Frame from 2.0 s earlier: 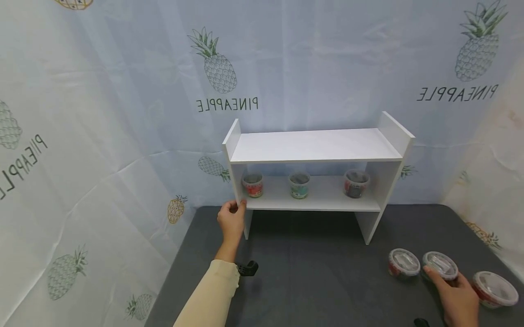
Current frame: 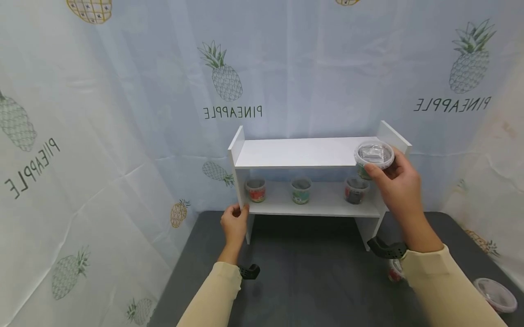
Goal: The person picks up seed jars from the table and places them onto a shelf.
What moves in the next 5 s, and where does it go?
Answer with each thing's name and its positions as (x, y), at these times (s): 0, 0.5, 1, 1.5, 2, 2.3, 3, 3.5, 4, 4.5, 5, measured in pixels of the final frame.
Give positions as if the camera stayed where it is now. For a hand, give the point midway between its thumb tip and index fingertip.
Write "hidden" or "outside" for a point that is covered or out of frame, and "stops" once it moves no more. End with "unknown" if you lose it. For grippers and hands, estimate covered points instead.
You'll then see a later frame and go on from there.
seed jar with green label: (373, 160) (367, 144) (371, 136) stops
right hand: (378, 155) (370, 132) (378, 124) (380, 124) (381, 125) (390, 137) (440, 247) (415, 266) (415, 269) stops

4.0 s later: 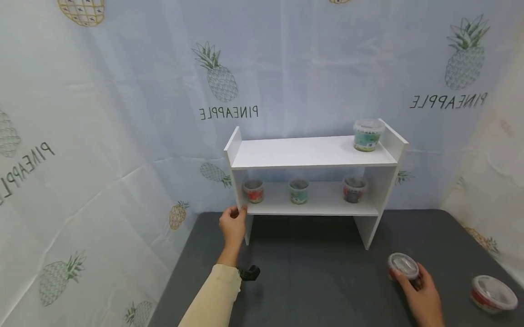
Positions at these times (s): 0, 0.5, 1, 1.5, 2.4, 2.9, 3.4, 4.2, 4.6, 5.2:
seed jar with red and black label: (402, 269) (402, 267) (401, 267) (400, 267) (402, 272) (404, 278) (409, 269) (384, 200) (356, 172) (326, 149)
right hand: (415, 268) (413, 269) (411, 269) (410, 268) (411, 271) (413, 277) (416, 269) (387, 197) (357, 167) (326, 142)

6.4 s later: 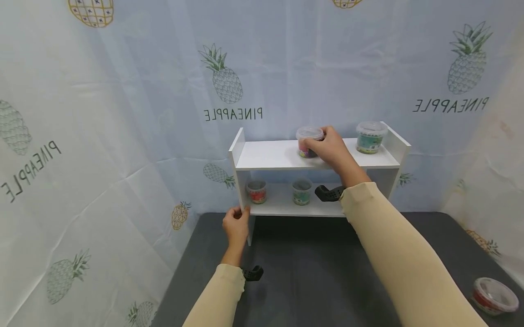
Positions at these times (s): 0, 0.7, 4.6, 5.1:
seed jar with red label: (494, 297) (494, 297) hidden (476, 295)

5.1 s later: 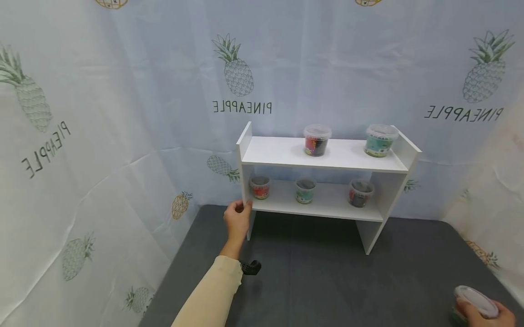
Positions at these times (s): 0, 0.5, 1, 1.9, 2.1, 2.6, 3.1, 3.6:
seed jar with red label: (474, 304) (451, 274) (397, 238) (308, 161) (289, 149) (268, 142) (260, 137) (259, 137)
right hand: (486, 308) (461, 271) (399, 232) (307, 154) (288, 143) (267, 136) (258, 133) unknown

